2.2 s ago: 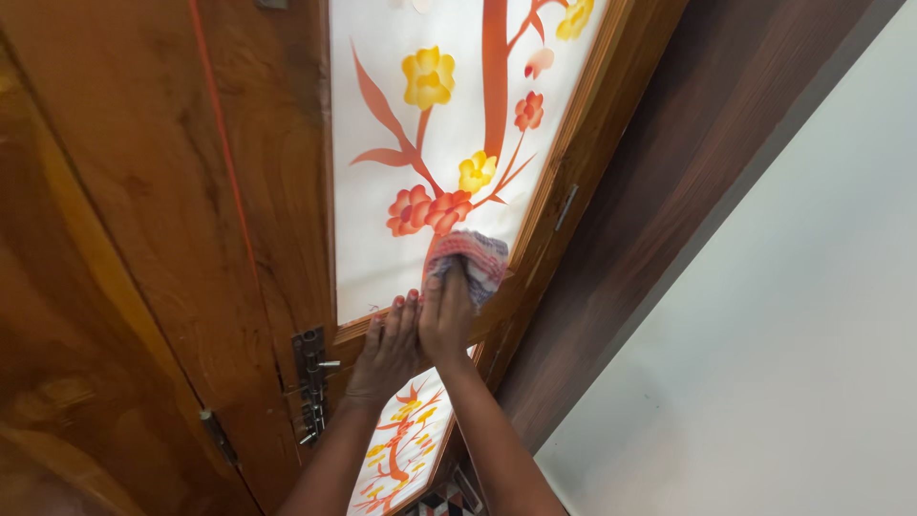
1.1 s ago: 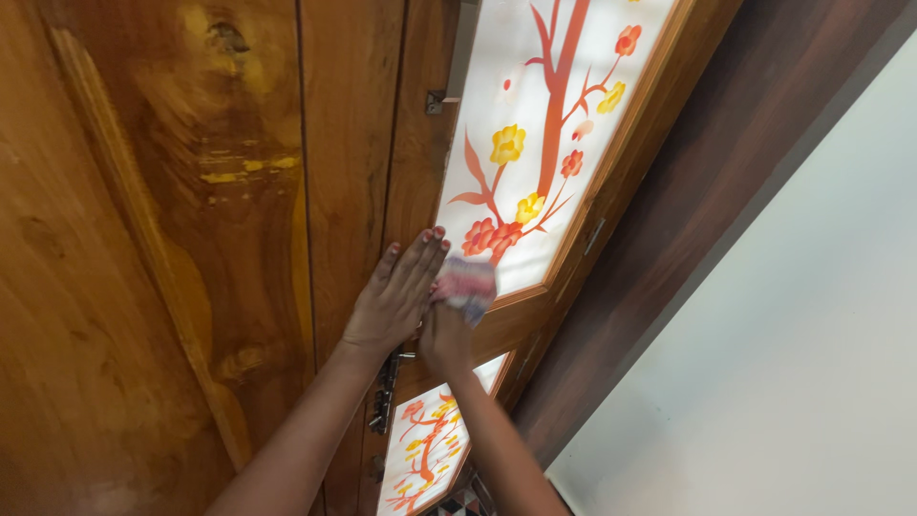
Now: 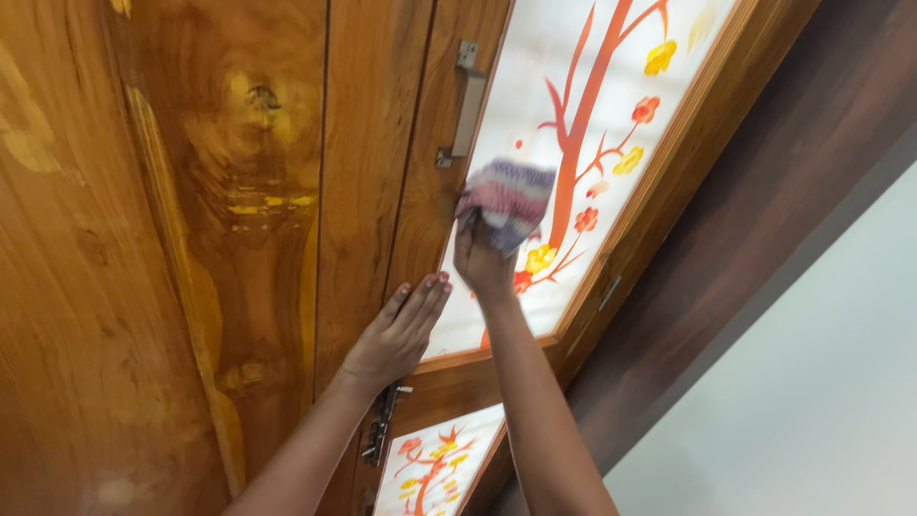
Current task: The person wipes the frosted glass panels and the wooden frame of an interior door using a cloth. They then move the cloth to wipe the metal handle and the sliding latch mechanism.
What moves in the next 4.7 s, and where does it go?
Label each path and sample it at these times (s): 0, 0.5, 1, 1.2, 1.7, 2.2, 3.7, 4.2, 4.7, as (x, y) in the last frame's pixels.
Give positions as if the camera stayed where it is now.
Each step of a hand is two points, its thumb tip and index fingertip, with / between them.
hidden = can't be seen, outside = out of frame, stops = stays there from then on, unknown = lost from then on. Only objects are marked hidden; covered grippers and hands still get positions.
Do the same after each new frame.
striped cleaning cloth: (509, 198) (493, 141) (494, 37) outside outside outside outside outside (650, 95)
left hand: (426, 325)/(442, 283) (453, 191)/(462, 144) (457, 146)/(443, 86) (457, 146)/(442, 89) (477, 109)/(463, 34) outside (621, 75)/outside (635, 106)/outside (623, 196)/(627, 101)
right hand: (465, 224)/(469, 205) (456, 172)/(446, 146) (465, 81)/(462, 41) (477, 2)/outside outside outside outside (571, 37)/outside (586, 133)/(623, 95)

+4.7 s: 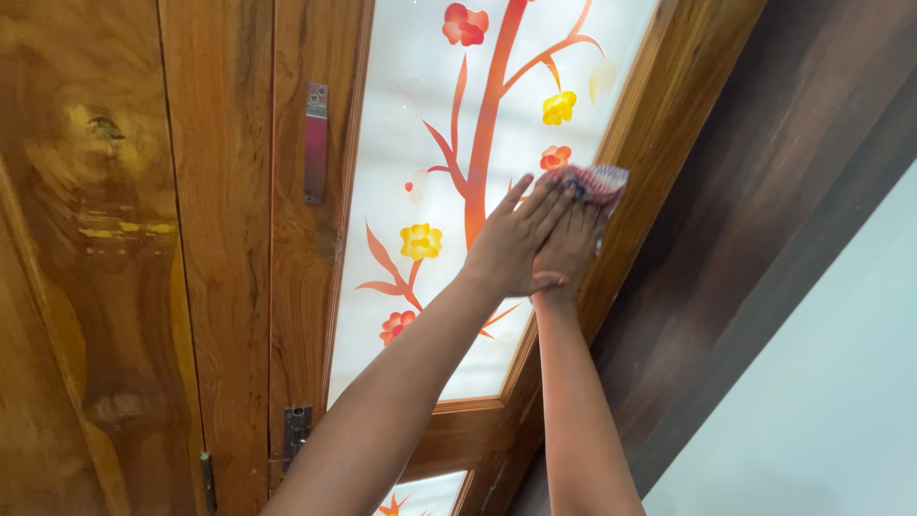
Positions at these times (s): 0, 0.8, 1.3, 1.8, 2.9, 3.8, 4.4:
striped cleaning cloth: (593, 186) (607, 145) (602, 155) (567, 208) (555, 229) (527, 279) (505, 347)
left hand: (564, 286)/(565, 191) (517, 211)/(539, 155) (509, 209)/(528, 154) (505, 215)/(522, 159) (514, 216)/(531, 159) (492, 285)/(490, 230) (486, 286)/(485, 236)
right hand: (532, 219)/(567, 185) (567, 153)/(569, 142) (566, 162)/(565, 161) (534, 213)/(541, 199) (521, 235)/(517, 232) (501, 291)/(507, 272) (485, 360)/(479, 350)

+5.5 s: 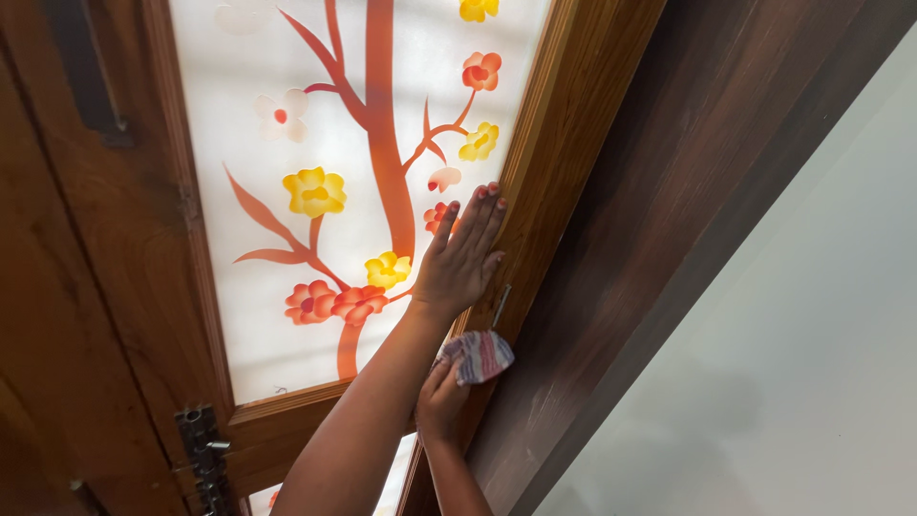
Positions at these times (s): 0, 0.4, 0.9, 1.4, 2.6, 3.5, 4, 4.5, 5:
striped cleaning cloth: (479, 355) (498, 223) (503, 231) (364, 166) outside outside outside outside outside
left hand: (501, 251)/(498, 198) (425, 247)/(452, 203) (323, 213)/(325, 129) (320, 199)/(314, 134) (296, 163)/(245, 95) (288, 27)/outside outside outside outside
right hand: (446, 361)/(450, 350) (461, 241)/(463, 221) (467, 251)/(468, 220) (329, 210)/(322, 159) (338, 62)/(344, 18) outside outside outside outside

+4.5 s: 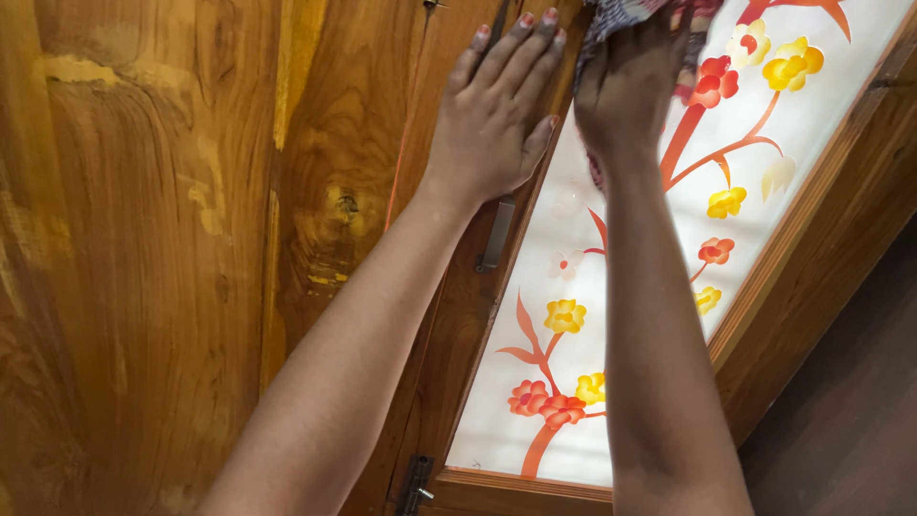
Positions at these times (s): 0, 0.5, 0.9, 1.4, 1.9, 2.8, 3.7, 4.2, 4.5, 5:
striped cleaning cloth: (648, 20) (690, 24) (753, 39) (753, 137) (668, 245) (572, 272) (507, 320) (485, 338) (452, 394) (431, 324)
left hand: (552, 117)/(553, 31) (577, 85)/outside (615, 106)/(603, 1) (594, 148)/(581, 67) (573, 240)/(562, 170) (499, 321)/(517, 261) (468, 343)/(490, 290) (444, 359)/(463, 305) (415, 415)/(431, 366) (392, 334)/(412, 287)
right hand: (598, 48)/(605, 27) (597, 18)/outside (689, 21)/outside (696, 157)/(730, 131) (623, 264)/(648, 235) (533, 299)/(537, 264) (453, 340)/(472, 297) (439, 354)/(453, 315) (420, 412)/(431, 373) (443, 316)/(444, 286)

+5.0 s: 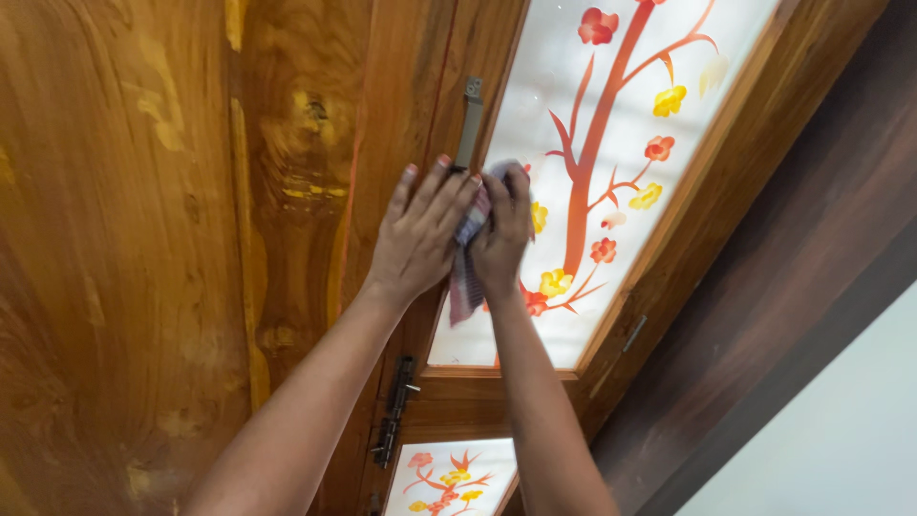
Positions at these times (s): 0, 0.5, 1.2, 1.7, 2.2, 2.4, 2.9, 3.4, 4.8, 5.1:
striped cleaning cloth: (479, 218) (482, 251) (477, 272) (509, 256) (570, 258) (590, 271) (593, 320) (562, 359) (426, 397) (418, 403)
left hand: (450, 224)/(470, 181) (450, 263)/(458, 212) (450, 276)/(463, 232) (466, 286)/(486, 247) (491, 294)/(498, 249) (493, 295)/(502, 249) (490, 301)/(501, 256) (470, 334)/(480, 291) (394, 388)/(422, 351) (389, 389)/(416, 352)
right hand: (489, 211)/(493, 182) (467, 269)/(482, 231) (459, 287)/(475, 261) (491, 270)/(505, 235) (550, 268)/(586, 236) (569, 275)/(606, 250) (571, 322)/(610, 307) (544, 364)/(582, 342) (423, 403)/(426, 387) (421, 409)/(418, 393)

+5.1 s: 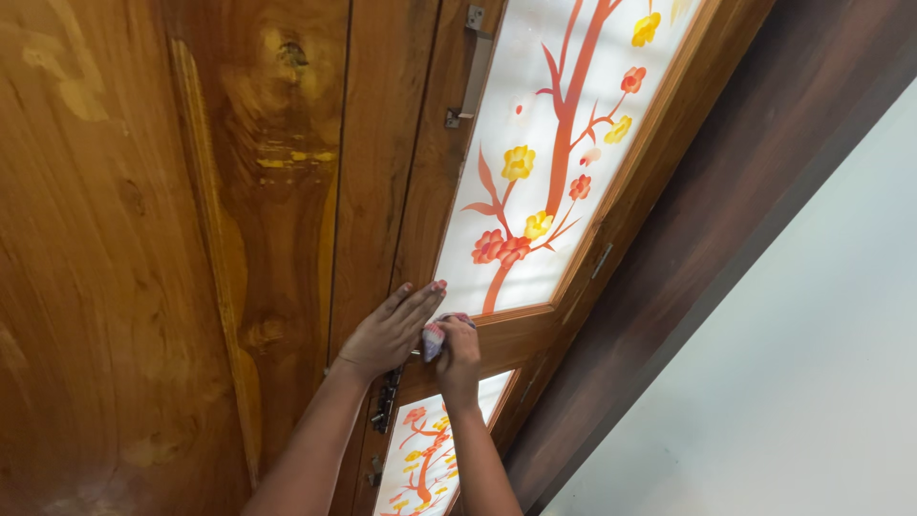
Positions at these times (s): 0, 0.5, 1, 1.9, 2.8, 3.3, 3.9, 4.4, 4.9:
striped cleaning cloth: (441, 333) (457, 333) (460, 328) (453, 334) (522, 323) (564, 312) (507, 325) (508, 318) (463, 330)
left hand: (419, 326)/(438, 288) (428, 327)/(443, 289) (419, 323)/(436, 284) (398, 321)/(416, 284) (465, 325)/(483, 286) (458, 314)/(473, 278) (453, 312)/(470, 277) (445, 312)/(462, 276) (438, 313)/(454, 277)
right hand: (445, 337)/(440, 324) (446, 336)/(449, 321) (459, 336)/(457, 316) (458, 340)/(454, 317) (523, 340)/(530, 304) (560, 331)/(571, 293) (501, 338)/(515, 303) (490, 338)/(511, 302) (466, 332)/(461, 317)

